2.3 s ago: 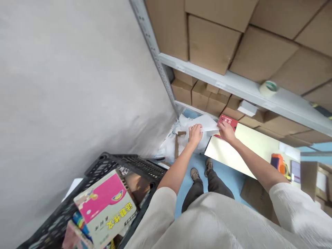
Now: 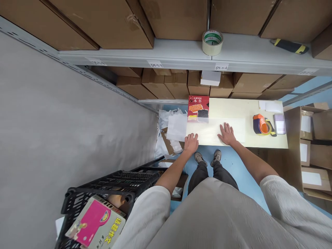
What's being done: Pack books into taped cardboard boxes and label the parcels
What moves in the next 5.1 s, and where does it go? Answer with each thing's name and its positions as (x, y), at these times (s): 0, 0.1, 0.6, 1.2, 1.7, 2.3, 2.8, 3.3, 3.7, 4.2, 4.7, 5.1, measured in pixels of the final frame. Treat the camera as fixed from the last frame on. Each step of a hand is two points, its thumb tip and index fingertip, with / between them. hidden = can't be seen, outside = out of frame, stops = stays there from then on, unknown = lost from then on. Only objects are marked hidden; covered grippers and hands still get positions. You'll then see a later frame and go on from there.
white translucent foam wrap sheet: (209, 129) (208, 129) (201, 129) (201, 129) (201, 129) (201, 129) (201, 129) (201, 129) (217, 138) (219, 138) (220, 138) (228, 134)
red book: (199, 109) (199, 109) (199, 109) (197, 107) (194, 106) (198, 105) (215, 123) (219, 135) stops
left hand: (158, 141)/(158, 136) (157, 141)/(158, 136) (166, 139)/(163, 129) (165, 137)/(162, 126) unknown
right hand: (179, 135)/(181, 126) (179, 135)/(180, 126) (187, 131)/(190, 123) (166, 114)/(167, 114) (164, 113)/(166, 114) (165, 109)/(167, 111) (184, 127)/(183, 127) (187, 136)/(187, 137) (196, 136)/(197, 133) (200, 135)/(202, 133) (198, 135)/(199, 135) (184, 137)/(182, 135)

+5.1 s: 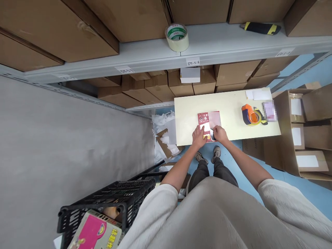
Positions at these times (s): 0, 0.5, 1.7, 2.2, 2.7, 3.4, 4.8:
white translucent foam wrap sheet: (213, 124) (213, 125) (186, 124) (186, 124) (211, 117) (225, 117) (225, 117)
red book: (210, 126) (211, 125) (190, 121) (190, 123) (213, 117) (224, 118) (224, 118)
black and yellow utility knife: (261, 118) (261, 118) (261, 118) (261, 118) (261, 118) (261, 118) (260, 106)
left hand: (166, 137)/(164, 127) (171, 136)/(174, 129) (148, 133)/(149, 133) (144, 135)/(143, 132) (165, 130)/(164, 123) (177, 125)/(176, 120) (183, 130)/(186, 127)
right hand: (176, 133)/(173, 131) (181, 130)/(181, 126) (163, 127)/(164, 127) (161, 129)/(163, 128) (180, 124)/(183, 120) (201, 120)/(199, 117) (208, 112)/(204, 110)

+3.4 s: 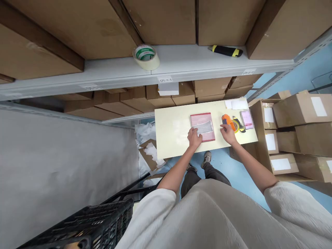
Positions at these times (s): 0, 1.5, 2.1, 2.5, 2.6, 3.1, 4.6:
black and yellow utility knife: (240, 125) (227, 119) (179, 129) (170, 125) (170, 125) (174, 137) (195, 143)
left hand: (160, 136)/(159, 130) (166, 140)/(169, 137) (134, 145)/(136, 139) (132, 146)/(134, 137) (133, 146)/(135, 137) (133, 147)/(135, 138) (132, 146)/(131, 138)
right hand: (181, 130)/(180, 127) (186, 123)/(184, 121) (147, 135)/(150, 135) (140, 131)/(143, 133) (141, 132)/(143, 134) (143, 143)/(145, 144) (150, 144)/(153, 140)

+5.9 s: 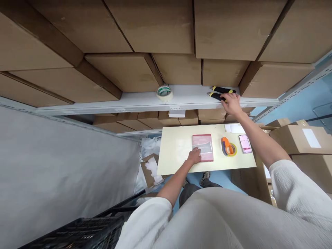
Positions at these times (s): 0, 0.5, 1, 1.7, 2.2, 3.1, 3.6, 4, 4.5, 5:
white translucent foam wrap sheet: (203, 147) (203, 147) (201, 146) (202, 145) (188, 144) (181, 146) (174, 142) (168, 135) (169, 135) (170, 139)
red book: (203, 147) (203, 147) (201, 146) (201, 145) (188, 144) (181, 146) (173, 142) (168, 134) (169, 134) (170, 138)
left hand: (160, 157)/(161, 151) (160, 158)/(161, 152) (161, 157)/(162, 152) (164, 157)/(162, 150) (147, 150)/(149, 150) (136, 158)/(136, 152) (131, 156)/(132, 150) (128, 151)/(129, 145) (129, 152)/(130, 147) (132, 155)/(134, 149)
right hand: (182, 104)/(179, 98) (180, 115)/(175, 111) (171, 153)/(170, 146) (172, 144)/(174, 144) (155, 143)/(155, 145) (153, 154)/(155, 152) (144, 152)/(146, 151) (140, 145)/(142, 144) (143, 145)/(144, 143) (151, 154)/(151, 152)

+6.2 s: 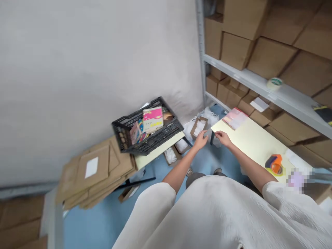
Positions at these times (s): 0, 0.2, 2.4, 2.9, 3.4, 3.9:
large flattened cardboard box: (104, 166) (104, 166) (104, 166) (81, 156) (69, 163) (62, 163)
left hand: (167, 137)/(168, 132) (153, 141)/(154, 135) (84, 174)/(87, 165) (80, 179)/(84, 170) (73, 183)/(76, 172) (64, 180)/(64, 168)
right hand: (175, 137)/(174, 135) (160, 138)/(159, 137) unknown

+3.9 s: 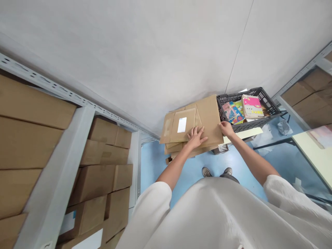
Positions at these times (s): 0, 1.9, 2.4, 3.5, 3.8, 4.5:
large flattened cardboard box: (201, 124) (329, 208) (331, 205) outside stops
right hand: (179, 125)/(178, 127) (290, 187)/(293, 188) (290, 180)/(293, 185) (290, 161)/(297, 158) (288, 162)/(296, 158) (291, 162)/(297, 161)

